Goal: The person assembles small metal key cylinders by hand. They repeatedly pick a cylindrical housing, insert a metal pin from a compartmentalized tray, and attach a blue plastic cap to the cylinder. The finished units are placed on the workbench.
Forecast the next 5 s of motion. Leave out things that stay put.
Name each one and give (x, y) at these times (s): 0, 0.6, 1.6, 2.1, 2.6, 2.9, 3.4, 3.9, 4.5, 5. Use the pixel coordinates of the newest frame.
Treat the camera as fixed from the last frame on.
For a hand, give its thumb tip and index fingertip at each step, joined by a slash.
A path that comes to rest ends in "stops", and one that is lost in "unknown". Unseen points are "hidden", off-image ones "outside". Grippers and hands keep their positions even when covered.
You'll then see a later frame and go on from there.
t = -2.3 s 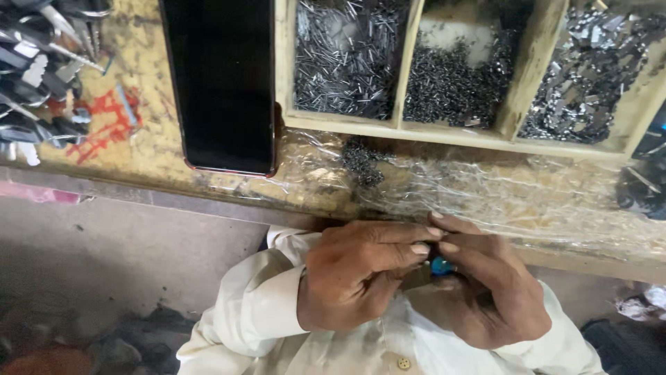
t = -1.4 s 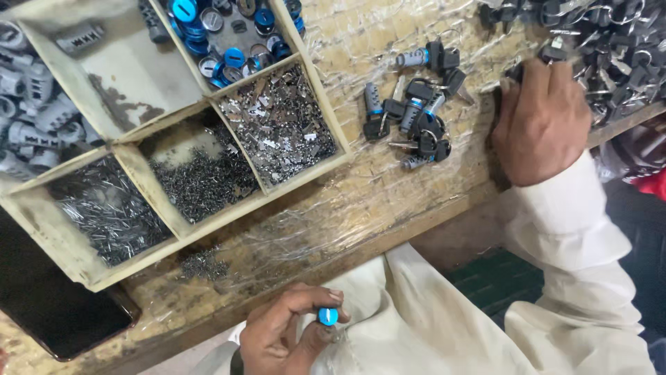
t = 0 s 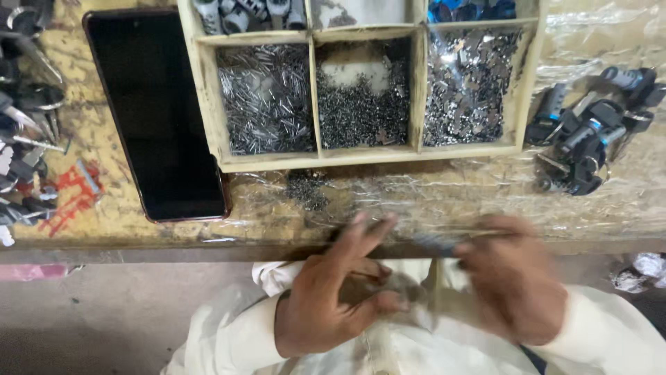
grey lock cylinder with blue cap: (435, 244) hidden (532, 166) stops
small metal lock plate: hidden hidden (365, 270) (390, 282) (401, 282) (415, 276) (420, 284) (374, 252) (374, 246) (375, 239)
left hand: (404, 300)/(392, 244) (407, 294)/(400, 251) (359, 273)/(357, 259) (364, 283)/(370, 277) (385, 287)/(385, 275) (400, 281)/(398, 274) (407, 288)/(407, 281) (365, 266)/(359, 255) (370, 255)/(365, 243) (368, 250)/(366, 236)
right hand: (465, 267)/(457, 241) (489, 164)/(489, 150) (394, 230)/(400, 224) (392, 319)/(401, 329) (420, 291)/(420, 280) (437, 283)/(435, 274) (438, 277)/(442, 271) (319, 148)/(284, 124) (356, 134)/(339, 118) (346, 112)/(329, 104)

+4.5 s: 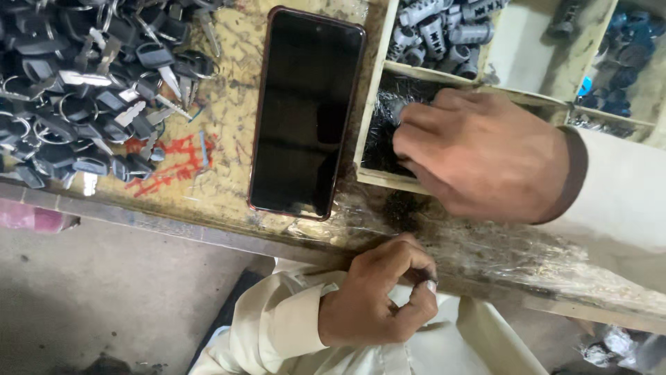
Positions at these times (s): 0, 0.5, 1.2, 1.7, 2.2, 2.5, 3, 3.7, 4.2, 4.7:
grey cylinder housing: (565, 18) (565, 18) hidden hidden hidden hidden hidden (476, 324) (453, 339) (516, 327)
small metal lock plate: (434, 282) (437, 275) (449, 308) (463, 313) (456, 317) (465, 312) (447, 300) (452, 320) (458, 330) hidden
left hand: (428, 290)/(426, 277) (427, 284)/(427, 270) (444, 302)/(442, 301) (460, 319)/(454, 311) (453, 321)/(453, 309) (448, 313)/(449, 305) (438, 305)/(442, 291) (445, 320)/(445, 317) (450, 348)/(439, 341) (473, 354)/(479, 337)
right hand: (437, 175)/(429, 157) (441, 154)/(438, 146) (472, 318)/(486, 312) (467, 321)/(481, 322) (469, 325)/(467, 320) (462, 314)/(482, 296) (543, 78)/(545, 42) (464, 330)/(481, 302) (466, 345)/(451, 312) (469, 320)/(494, 307)

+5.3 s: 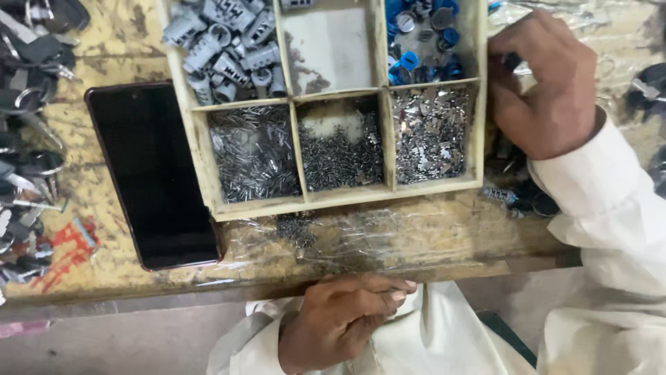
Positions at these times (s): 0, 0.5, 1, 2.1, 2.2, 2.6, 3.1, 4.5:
grey cylinder housing: hidden hidden hidden (382, 302) (373, 302) (407, 352) (387, 327) (420, 301)
blue plastic cap: hidden hidden (406, 278) (389, 296) (380, 297) (424, 359) (395, 330) hidden
left hand: (395, 310)/(391, 306) (390, 308)/(391, 303) (375, 295)/(370, 287) (369, 301)/(366, 288) (369, 312)/(355, 281) (414, 373)/(415, 344) (390, 335)/(394, 314) (395, 311)/(399, 284)
right hand: (497, 72)/(506, 63) (556, 85)/(558, 79) (422, 294)/(409, 266) (389, 304)/(399, 277) (386, 300)/(401, 283) (407, 340)/(423, 333) (646, 133)/(655, 120) (447, 304)/(434, 291)

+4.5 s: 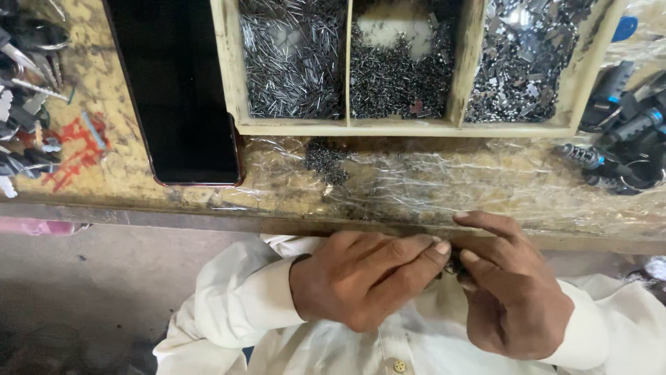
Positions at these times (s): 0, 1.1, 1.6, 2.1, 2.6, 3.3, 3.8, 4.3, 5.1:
grey cylinder housing: (451, 265) (547, 180) stops
black-headed key: (465, 276) (564, 197) stops
small metal lock plate: hidden hidden (434, 279) (386, 273) (425, 303) (391, 283) (362, 278) (375, 290) (422, 268)
left hand: (425, 271)/(436, 243) (414, 278)/(407, 238) (419, 283)/(418, 276) (370, 280)/(378, 267) (410, 299)/(409, 290) (384, 281)/(388, 280) (360, 273)/(368, 267) (369, 290)/(376, 284) (411, 276)/(407, 264)
right hand: (475, 272)/(465, 257) (524, 190)/(543, 176) (453, 270)/(467, 255) (405, 263)/(394, 227) (427, 306)/(448, 306) (426, 242)/(418, 207) (443, 225)/(433, 203) (461, 209)/(470, 197) (446, 273)/(446, 263)

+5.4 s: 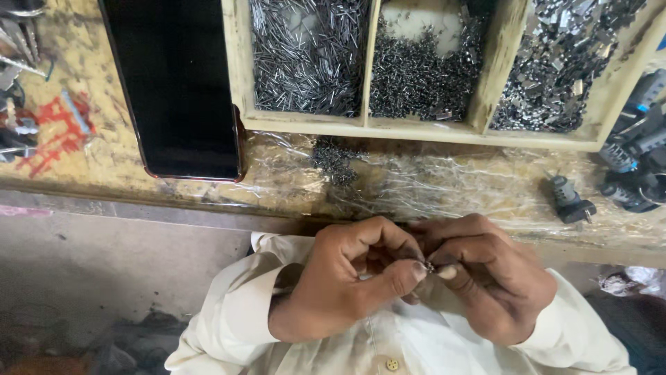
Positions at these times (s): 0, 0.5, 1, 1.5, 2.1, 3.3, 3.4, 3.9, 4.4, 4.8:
small metal lock plate: (429, 267) (382, 267) (409, 242) (398, 237) (428, 256) (434, 267) (436, 267) (405, 257) (406, 249) (399, 258)
left hand: (414, 270)/(414, 266) (388, 267)/(386, 253) (401, 252)/(399, 235) (391, 243)/(389, 232) (419, 259)/(417, 254) (425, 271)/(424, 260) (425, 274)/(424, 261) (401, 259)/(408, 255) (393, 249)/(397, 244) (384, 260)/(391, 251)
right hand: (450, 271)/(450, 260) (386, 236)/(366, 194) (383, 112)/(361, 94) (416, 93)/(387, 82) (411, 262)/(459, 255) (450, 273)/(470, 258) (451, 275)/(466, 265) (461, 239)/(462, 211) unknown

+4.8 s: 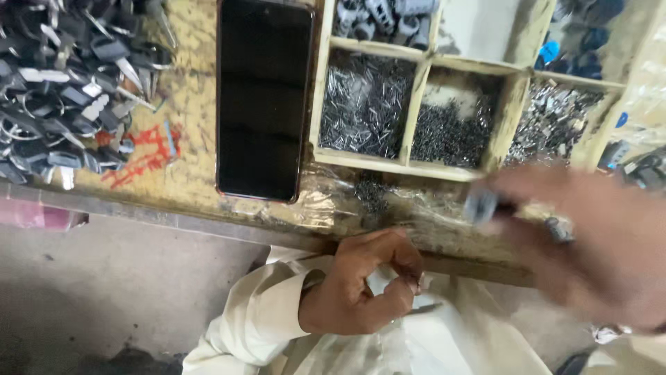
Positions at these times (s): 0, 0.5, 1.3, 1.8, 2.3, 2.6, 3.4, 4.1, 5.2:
grey cylinder housing: (481, 204) (439, 303) (435, 331) (434, 311) (455, 323) (440, 312) (437, 324) (448, 354) (414, 306)
blue plastic cap: (621, 120) (621, 120) (621, 120) (621, 120) hidden hidden hidden (619, 127) (424, 303)
small metal lock plate: (418, 284) (432, 308) (433, 315) (436, 311) (439, 307) (428, 315) hidden hidden hidden
left hand: (406, 286)/(410, 279) (419, 306)/(415, 303) (426, 327)/(419, 321) (421, 310)/(420, 302) (426, 307)/(424, 305) (416, 318)/(414, 312) (428, 324)/(419, 315) (436, 357)/(444, 351) (423, 310)/(424, 274)
right hand: (469, 202)/(448, 173) (441, 308)/(454, 279) (441, 344)/(435, 302) (441, 304)/(451, 296) (433, 324)/(468, 297) (436, 323)/(455, 296) (446, 320)/(462, 310) (615, 165)/(642, 147) (429, 307)/(438, 294)

